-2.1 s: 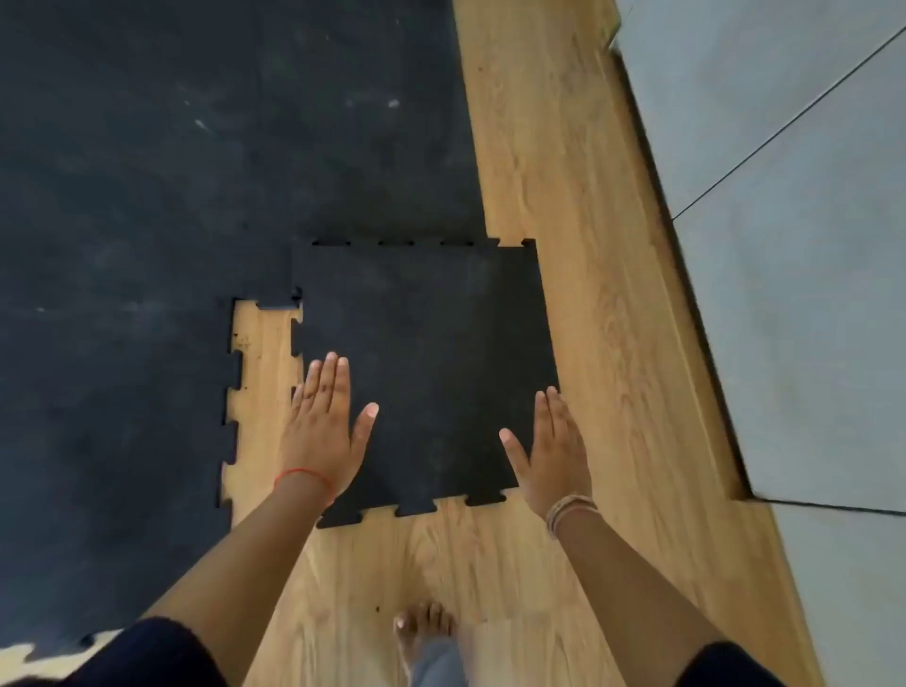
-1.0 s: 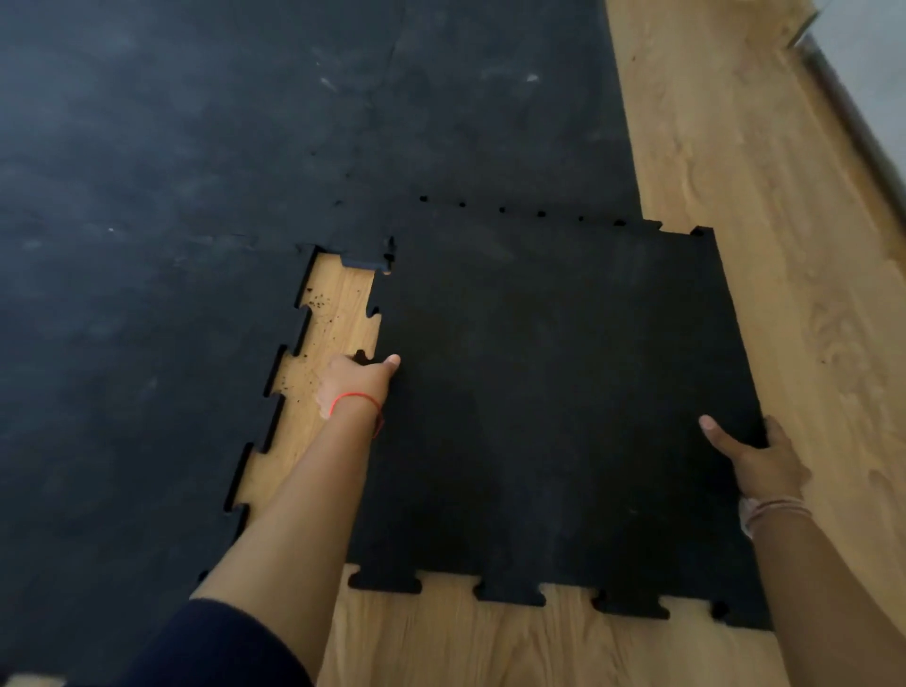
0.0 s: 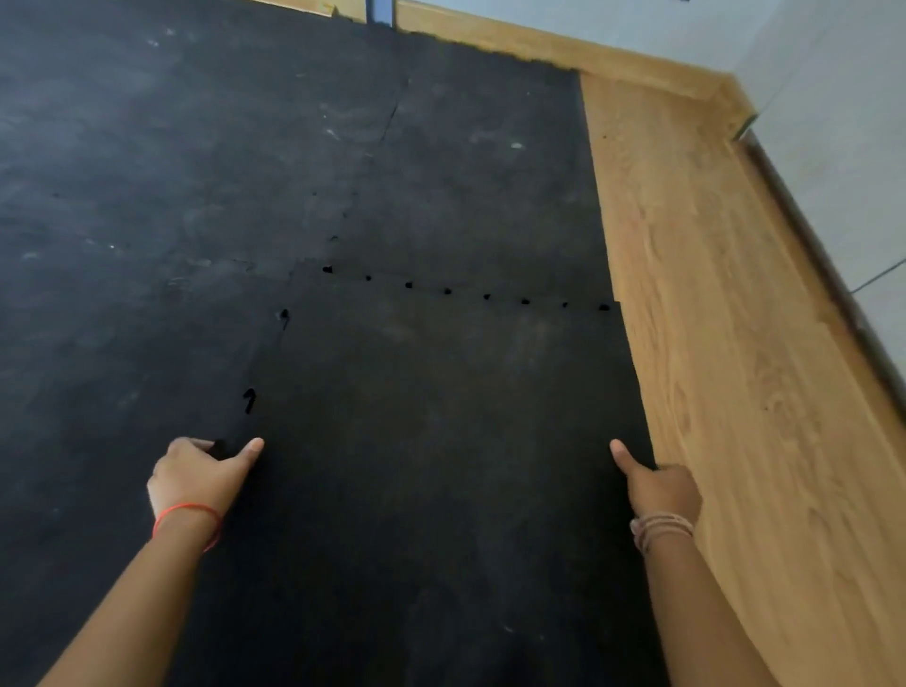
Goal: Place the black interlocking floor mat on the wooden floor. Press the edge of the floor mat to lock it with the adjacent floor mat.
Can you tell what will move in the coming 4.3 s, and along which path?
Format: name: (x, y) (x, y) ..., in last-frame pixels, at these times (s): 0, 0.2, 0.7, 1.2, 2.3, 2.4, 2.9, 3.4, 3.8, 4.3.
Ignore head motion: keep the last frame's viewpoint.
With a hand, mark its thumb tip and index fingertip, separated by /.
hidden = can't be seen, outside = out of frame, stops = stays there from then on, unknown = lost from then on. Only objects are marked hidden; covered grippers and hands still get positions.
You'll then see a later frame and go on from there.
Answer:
black interlocking floor mat: (439, 475) (433, 491) (433, 465) (438, 436) (404, 477) (404, 472) (410, 462) (410, 475) (392, 472) (367, 486)
left hand: (258, 447)/(209, 454) (265, 493)/(214, 470) (312, 488)/(231, 467) (284, 468)/(222, 467) (137, 650)/outside (118, 631)/(84, 681) (215, 537)/(141, 543) (207, 603)/(130, 627) (195, 615)/(110, 629) (158, 620)/(82, 629)
right hand: (617, 443)/(639, 489) (598, 472)/(640, 502) (435, 312)/(470, 292) (426, 234)/(465, 273) (210, 455)/(235, 395) (211, 437)/(236, 382) (214, 467)/(240, 411) (222, 517)/(225, 448) (222, 548)/(216, 464) (146, 510)/(145, 440)

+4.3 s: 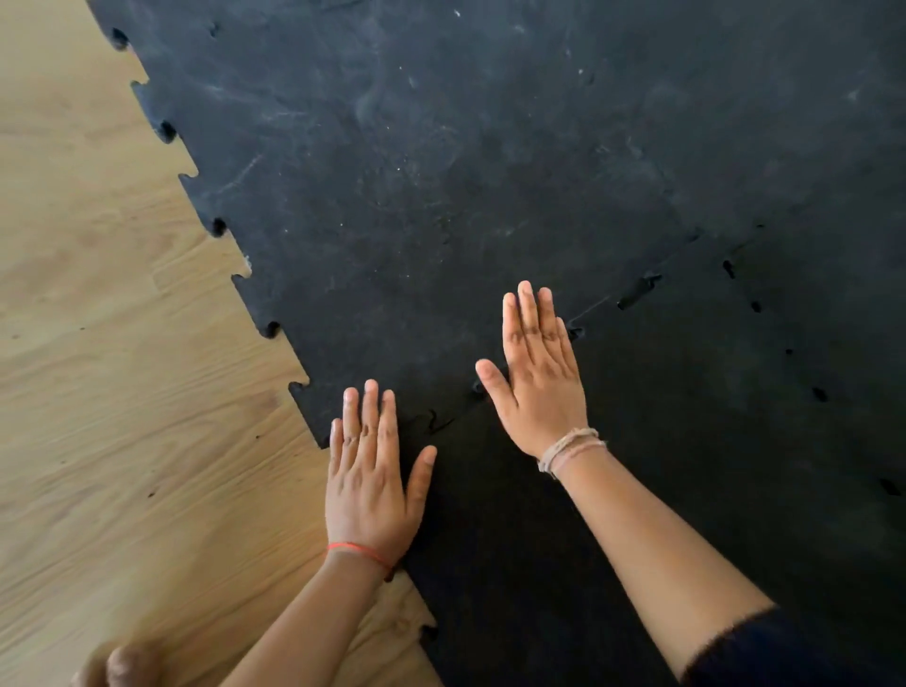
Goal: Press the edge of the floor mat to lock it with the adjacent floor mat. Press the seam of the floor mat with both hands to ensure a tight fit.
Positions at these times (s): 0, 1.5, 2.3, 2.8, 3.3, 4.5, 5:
black interlocking floor mat: (687, 552) (664, 553) (665, 554) (662, 545) (667, 540) (666, 527) (664, 525)
left hand: (427, 442)/(378, 388) (538, 440)/(524, 364) (554, 420)/(542, 353) (541, 427)/(524, 370) (546, 414)/(538, 351) (634, 379)/(648, 322) (642, 377)/(659, 317)
right hand: (480, 354)/(514, 293) (513, 486)/(586, 356) (573, 339)/(582, 302) (576, 339)/(587, 300) (574, 346)/(596, 290) (632, 371)/(688, 300) (664, 369)/(735, 330)

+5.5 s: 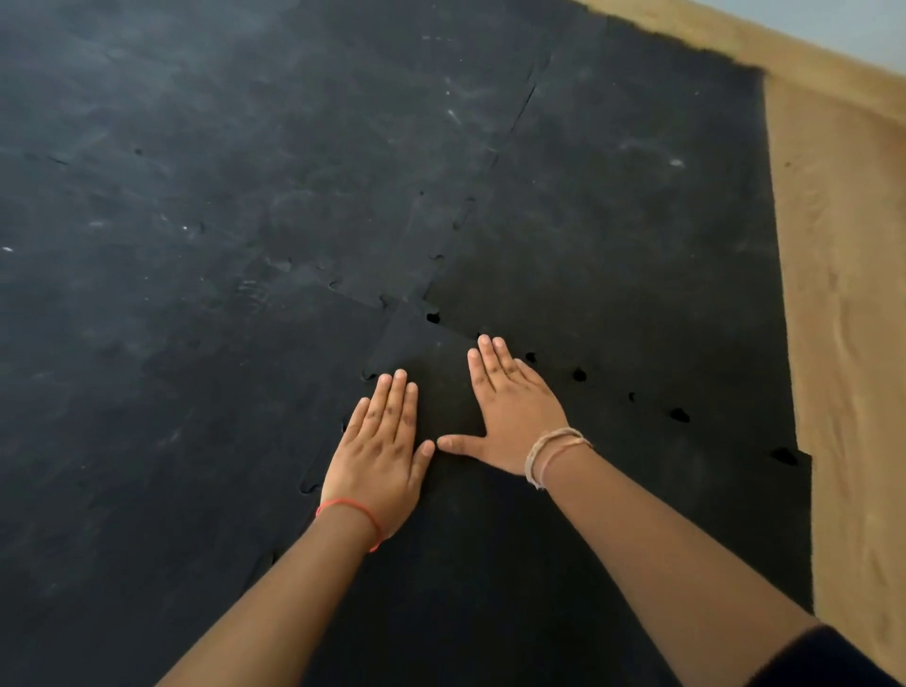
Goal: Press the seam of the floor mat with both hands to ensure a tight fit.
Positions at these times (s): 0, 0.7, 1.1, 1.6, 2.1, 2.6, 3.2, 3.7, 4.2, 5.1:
black interlocking floor mat: (517, 581) (518, 570) (525, 556) (522, 542) (511, 542) (518, 550) (516, 560) (519, 551) (520, 549) (515, 556)
left hand: (429, 436)/(405, 377) (430, 382)/(408, 337) (430, 383)/(421, 327) (430, 379)/(422, 322) (426, 362)/(415, 316) (434, 369)/(416, 318) (443, 381)/(423, 327) (430, 370)/(425, 323) (426, 351)/(414, 306) (439, 365)/(424, 320)
right hand: (437, 432)/(472, 340) (469, 432)/(505, 374) (461, 391)/(499, 333) (459, 395)/(498, 334) (456, 393)/(497, 334) (463, 396)/(503, 335) (459, 397)/(502, 323) (470, 384)/(493, 336) (470, 408)/(504, 353) (464, 398)/(495, 336)

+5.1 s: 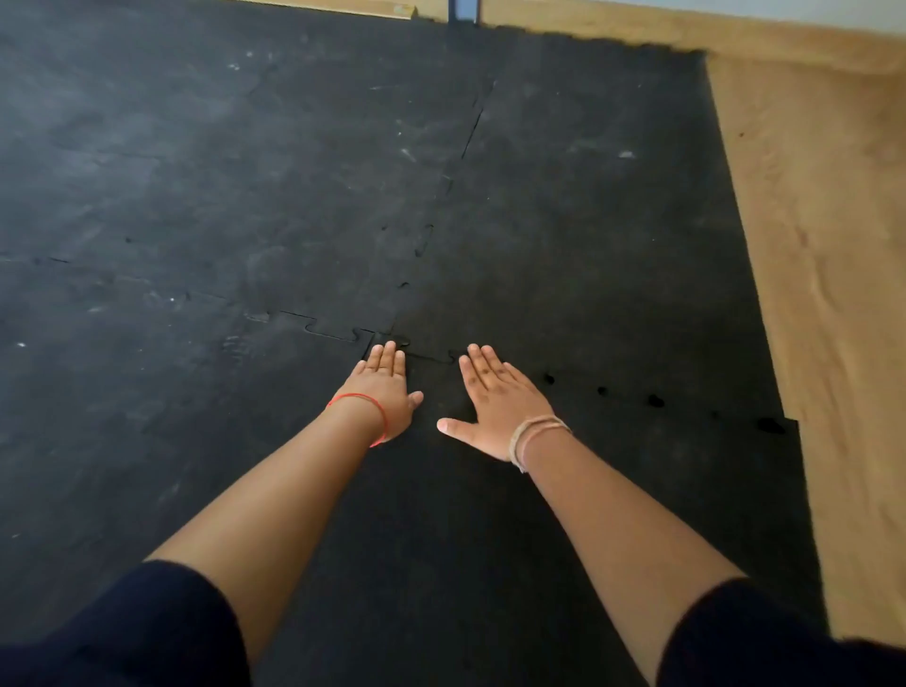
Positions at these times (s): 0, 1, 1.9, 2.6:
black interlocking floor mat: (512, 559) (497, 571) (510, 564) (525, 597)
left hand: (414, 385)/(397, 345) (532, 418)/(517, 367) (656, 440)/(650, 386) (646, 504)/(634, 444)
right hand: (441, 412)/(465, 349) (616, 461)/(671, 405) (686, 478)/(765, 421) (717, 552)/(776, 495)

